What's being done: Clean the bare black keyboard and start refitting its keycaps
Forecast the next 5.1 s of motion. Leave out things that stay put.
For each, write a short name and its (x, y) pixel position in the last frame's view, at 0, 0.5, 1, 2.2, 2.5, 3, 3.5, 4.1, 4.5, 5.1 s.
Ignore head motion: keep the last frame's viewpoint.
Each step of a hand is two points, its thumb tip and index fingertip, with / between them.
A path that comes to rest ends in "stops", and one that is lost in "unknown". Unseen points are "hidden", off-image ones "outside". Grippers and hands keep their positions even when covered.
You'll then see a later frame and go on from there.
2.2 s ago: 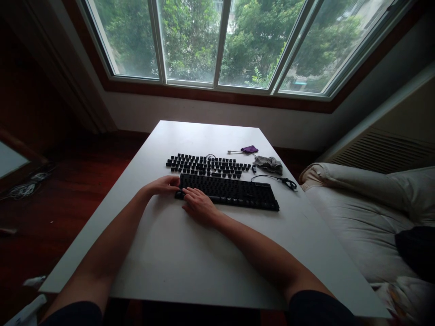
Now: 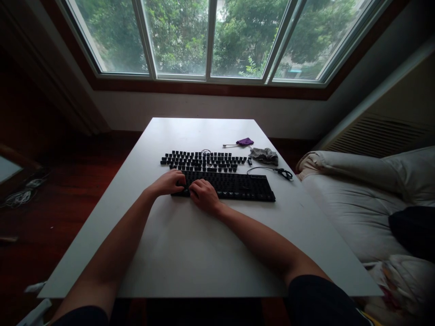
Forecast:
black keyboard: (223, 186) (223, 186) (223, 186) (223, 186) (223, 186) (222, 187) (216, 190) stops
black keycap: hidden hidden hidden hidden (167, 168) (167, 167) (166, 168) (166, 168) (180, 185) (180, 187)
left hand: (183, 188)/(184, 186) (183, 188)/(183, 185) (181, 188)/(182, 186) (176, 186)/(178, 184) (170, 170)/(169, 167) (170, 171)/(170, 164) (169, 171)/(170, 166) (169, 169)/(170, 166) (178, 186)/(182, 184) (179, 191)/(180, 190)
right hand: (191, 191)/(189, 192) (189, 193)/(188, 193) (187, 197)/(186, 195) (186, 197)/(182, 198) (186, 198)/(182, 199) (191, 196)/(191, 193) (187, 198)/(187, 196) (190, 195)/(190, 197) (192, 190)/(192, 191) (191, 192)/(190, 193)

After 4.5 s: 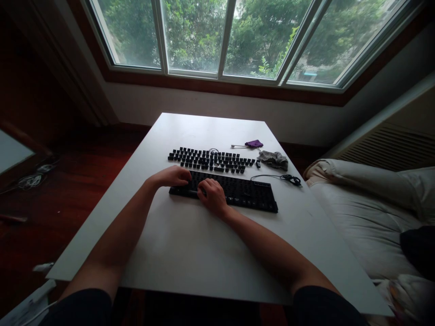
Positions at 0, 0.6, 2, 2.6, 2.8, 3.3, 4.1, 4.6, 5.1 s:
left hand: (186, 183)/(190, 181) (186, 188)/(187, 187) (186, 187)/(186, 187) (185, 187)/(186, 187) (185, 188)/(185, 187) (186, 188)/(185, 186) (182, 188)/(186, 186) (179, 171)/(181, 172) (176, 167)/(181, 162)
right hand: (200, 189)/(199, 189) (198, 190)/(198, 191) (196, 192)/(196, 192) (196, 192)/(196, 192) (196, 192)/(195, 192) (196, 192)/(194, 191) (192, 197)/(187, 186) (186, 206)/(186, 200) (185, 208)/(186, 200)

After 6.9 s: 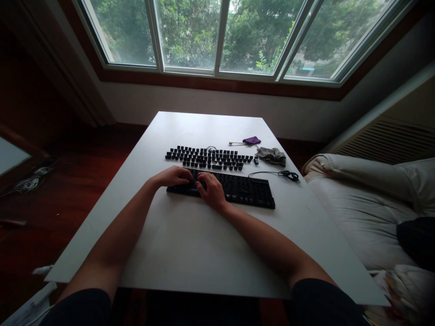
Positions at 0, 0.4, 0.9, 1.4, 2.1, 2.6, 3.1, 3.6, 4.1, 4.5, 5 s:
right hand: (198, 183)/(197, 180) (199, 183)/(197, 180) (198, 183)/(197, 181) (198, 184)/(196, 181) (198, 184)/(196, 181) (198, 185)/(196, 182) (196, 187)/(194, 187) (194, 192)/(192, 194) stops

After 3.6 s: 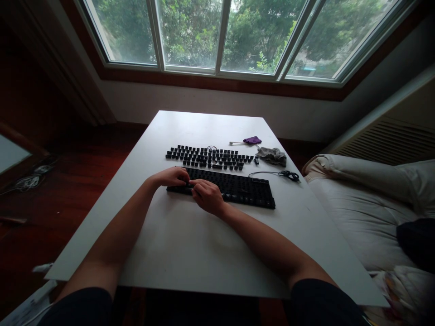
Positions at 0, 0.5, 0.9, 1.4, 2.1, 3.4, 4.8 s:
left hand: (185, 184)/(188, 184) (187, 180)/(189, 184) (188, 180)/(189, 184) (188, 180)/(189, 184) (187, 180)/(189, 183) (185, 168)/(188, 167) (187, 173)/(191, 173)
right hand: (194, 191)/(192, 193) (194, 191)/(193, 194) (194, 192)/(192, 194) (192, 194)/(190, 196) (193, 194)/(191, 196) (192, 193)/(191, 195) (198, 182)/(195, 178)

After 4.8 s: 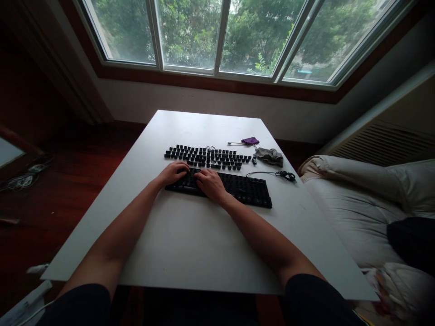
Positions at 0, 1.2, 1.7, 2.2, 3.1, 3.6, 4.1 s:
left hand: (186, 173)/(190, 172) (183, 170)/(188, 172) (184, 171)/(188, 172) (183, 171)/(188, 172) (185, 166)/(188, 164) (189, 164)/(190, 163) (193, 171)/(193, 170)
right hand: (198, 182)/(194, 178) (192, 186)/(193, 185) (192, 186)/(193, 185) (198, 168)/(196, 175) (201, 175)/(201, 179) (203, 178)/(202, 181) (208, 173)/(208, 178)

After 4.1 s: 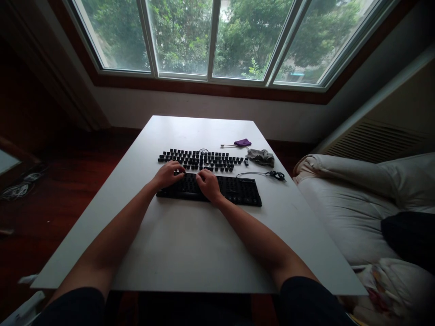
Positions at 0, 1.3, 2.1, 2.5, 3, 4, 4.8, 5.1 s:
black keycap: (179, 172) (188, 185) (187, 185) (188, 184) hidden hidden hidden hidden
left hand: (183, 174)/(184, 173) (188, 189)/(187, 190) (187, 187)/(188, 189) (187, 186)/(188, 187) (179, 174)/(182, 175) (175, 172)/(178, 172) (176, 173)/(178, 172) (179, 180)/(182, 173)
right hand: (197, 175)/(197, 180) (199, 173)/(199, 178) (199, 173)/(199, 178) (192, 179)/(195, 185) (191, 182)/(189, 186) (186, 183)/(193, 187) (186, 188)/(193, 190) (186, 188)/(192, 190)

